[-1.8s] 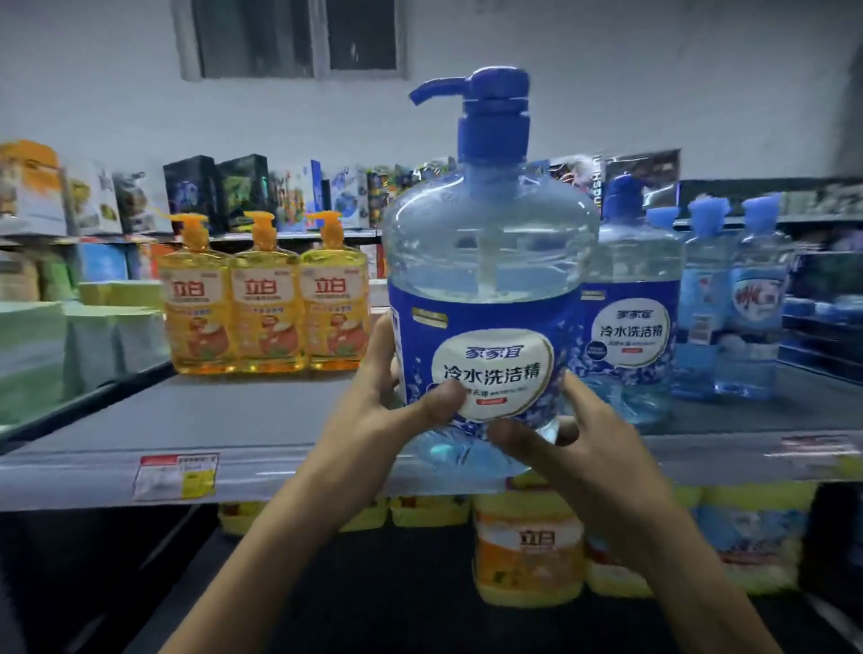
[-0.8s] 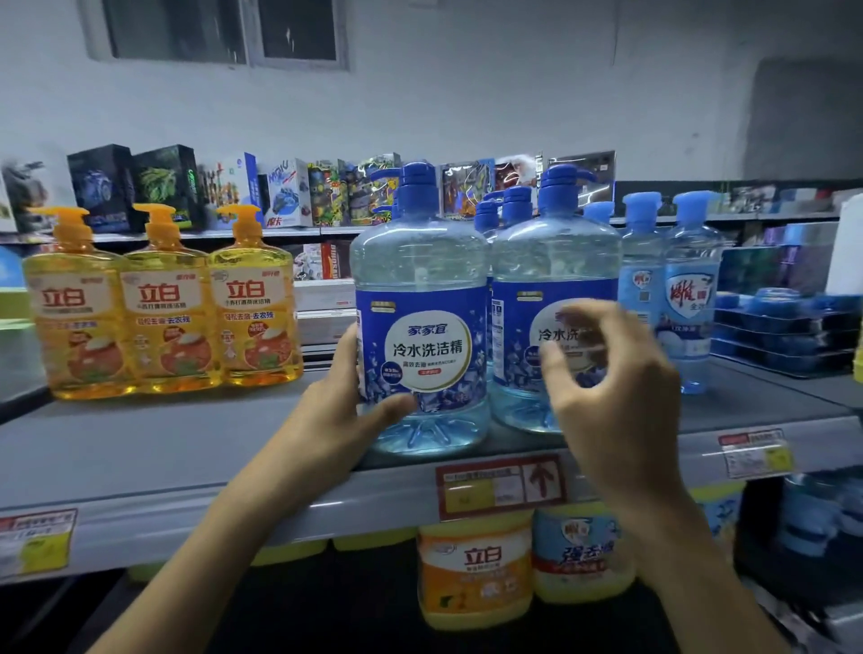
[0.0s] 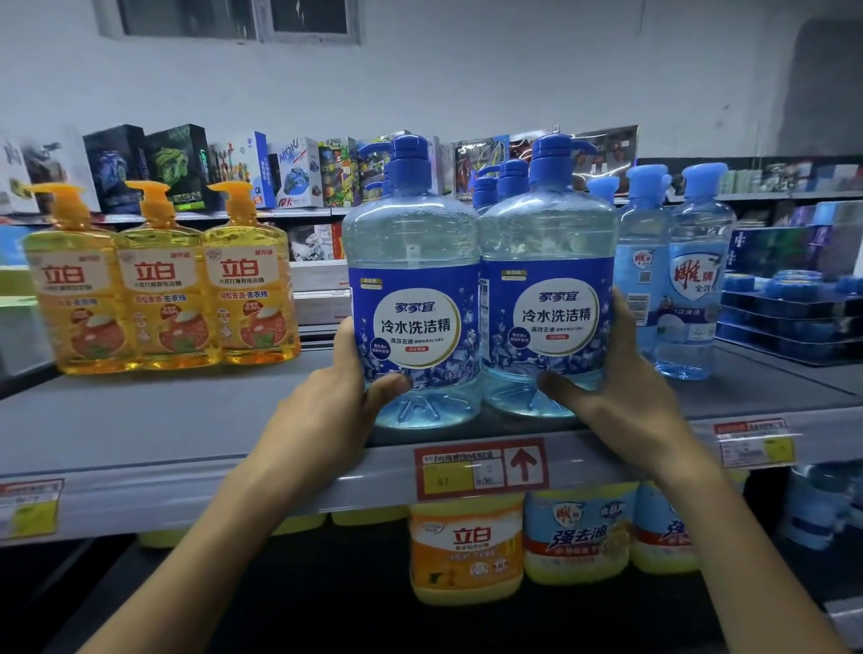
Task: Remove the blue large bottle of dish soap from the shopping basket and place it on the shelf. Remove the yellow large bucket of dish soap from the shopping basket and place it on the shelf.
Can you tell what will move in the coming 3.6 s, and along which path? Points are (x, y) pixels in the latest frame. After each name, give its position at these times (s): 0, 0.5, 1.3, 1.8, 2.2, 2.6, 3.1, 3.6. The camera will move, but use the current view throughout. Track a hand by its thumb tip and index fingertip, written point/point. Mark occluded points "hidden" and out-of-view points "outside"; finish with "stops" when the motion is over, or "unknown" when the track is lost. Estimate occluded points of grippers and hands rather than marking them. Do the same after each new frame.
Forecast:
large blue dish soap pump bottle: (413, 297) (420, 297) (423, 370) stops
left hand: (410, 371)/(376, 320) (415, 383)/(365, 309) outside unknown
right hand: (532, 378)/(605, 279) (442, 392)/(456, 325) outside unknown

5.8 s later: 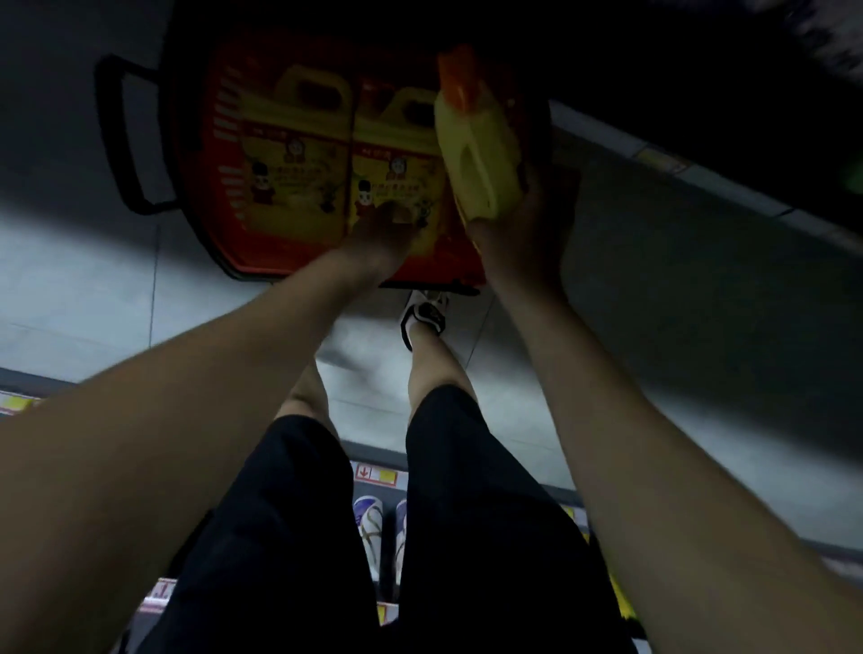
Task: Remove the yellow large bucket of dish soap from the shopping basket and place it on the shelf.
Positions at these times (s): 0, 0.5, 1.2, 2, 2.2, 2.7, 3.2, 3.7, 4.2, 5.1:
yellow dish soap jug with orange pump: (479, 148) outside hidden hidden hidden hidden hidden hidden hidden hidden
left hand: (419, 221)/(417, 212) outside unknown

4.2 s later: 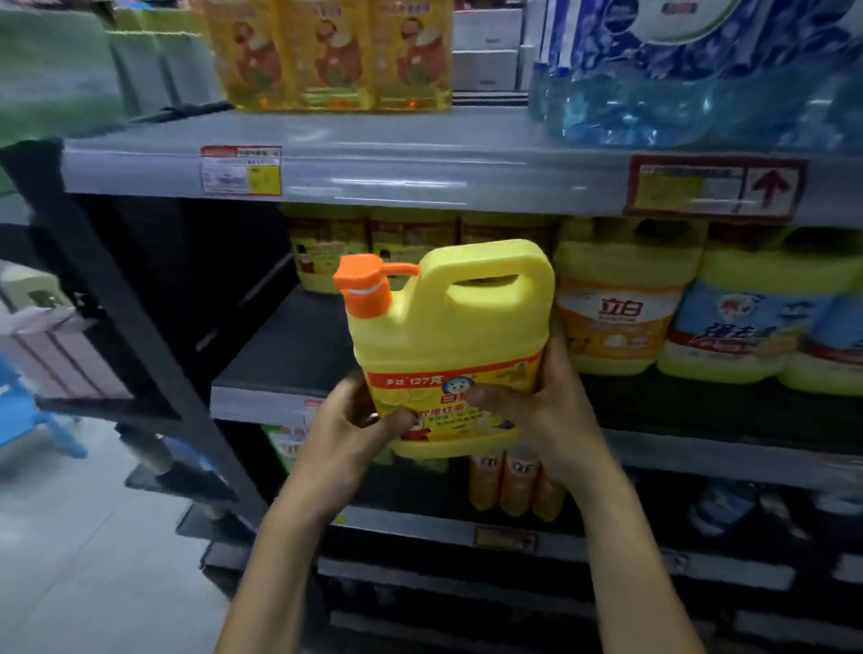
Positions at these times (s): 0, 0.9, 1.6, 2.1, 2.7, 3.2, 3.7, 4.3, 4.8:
yellow dish soap jug with orange pump: (452, 353) (450, 310) (485, 296) (487, 294) (483, 295) hidden hidden hidden hidden
left hand: (420, 414)/(407, 374) (414, 371)/(411, 349) (452, 346)/(446, 339) (448, 353)/(441, 343) (531, 580)/(559, 532) outside outside unknown
right hand: (465, 396)/(510, 304) (492, 387)/(505, 393) (533, 356)/(526, 372) (530, 357)/(526, 377) (601, 651)/(633, 629) outside unknown

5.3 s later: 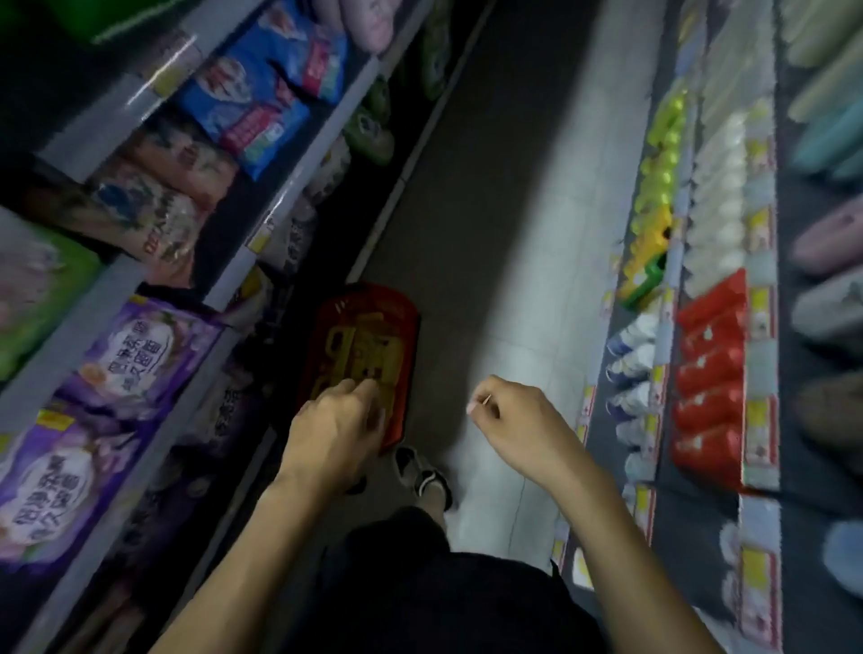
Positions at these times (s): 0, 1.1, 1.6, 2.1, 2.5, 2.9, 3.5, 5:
yellow dish soap jug with orange pump: (367, 351) (367, 351) (367, 351) (367, 353) (333, 320) (254, 333) outside hidden
left hand: (384, 407)/(372, 410) (340, 338)/(342, 355) unknown
right hand: (472, 403)/(476, 414) (341, 277)/(336, 284) unknown

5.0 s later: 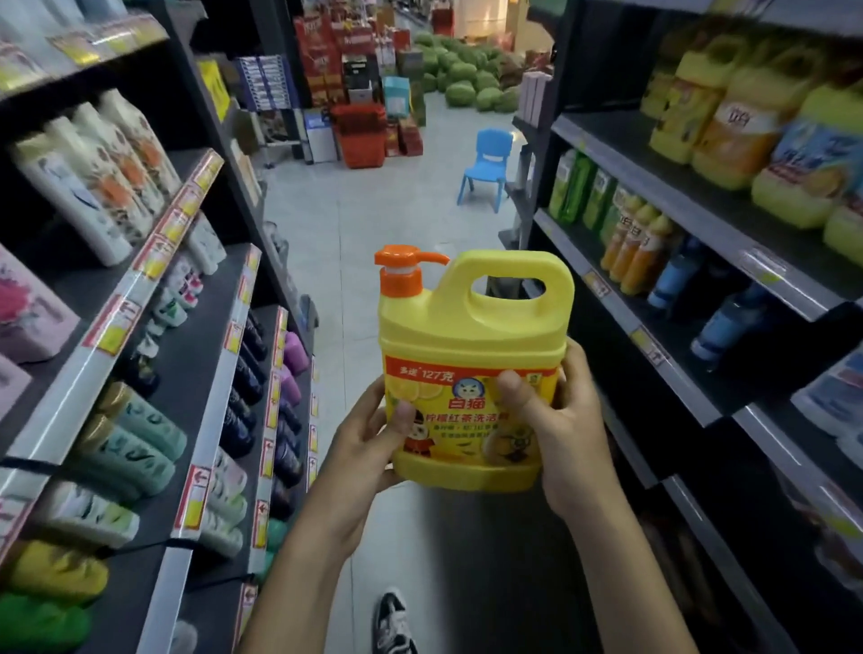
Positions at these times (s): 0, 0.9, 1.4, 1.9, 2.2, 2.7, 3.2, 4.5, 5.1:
yellow dish soap jug with orange pump: (472, 375) (503, 165) (524, 134) (558, 111) (597, 106) (631, 105) (639, 118) (672, 126) (674, 125)
left hand: (410, 398)/(414, 372) (462, 140)/(470, 140) (491, 113)/(498, 114) (523, 85)/(537, 85) (559, 82)/(573, 79) (597, 88)/(611, 75) (606, 113)/(612, 86) (625, 118)/(634, 104) (561, 174)/(571, 175)
right hand: (501, 373)/(521, 326) (508, 133)/(529, 123) (526, 102)/(547, 92) (542, 73)/(573, 65) (575, 62)/(608, 62) (615, 73)/(649, 63) (616, 110)/(645, 107) (659, 133)/(681, 128) (554, 205)/(569, 212)

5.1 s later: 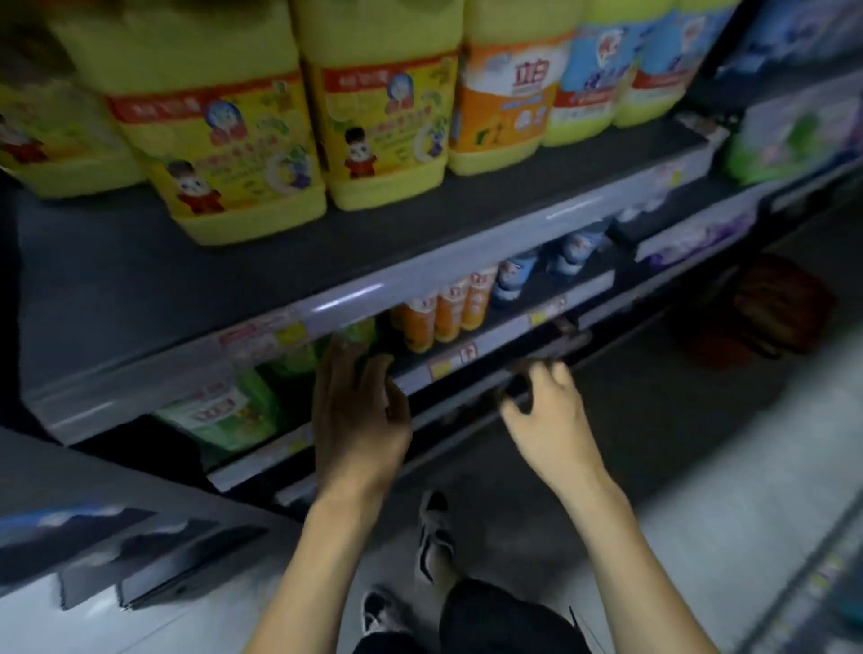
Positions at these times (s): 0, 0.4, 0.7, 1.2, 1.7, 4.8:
yellow dish soap jug with orange pump: hidden (774, 320) (774, 320) (774, 320) (774, 320) (797, 270)
left hand: (382, 388)/(379, 367) (538, 419)/(530, 415) (771, 420)/(748, 425) outside outside (859, 258)/(820, 249)
right hand: (505, 399)/(516, 371) (651, 424)/(645, 439) outside outside outside (855, 270)/(829, 271)

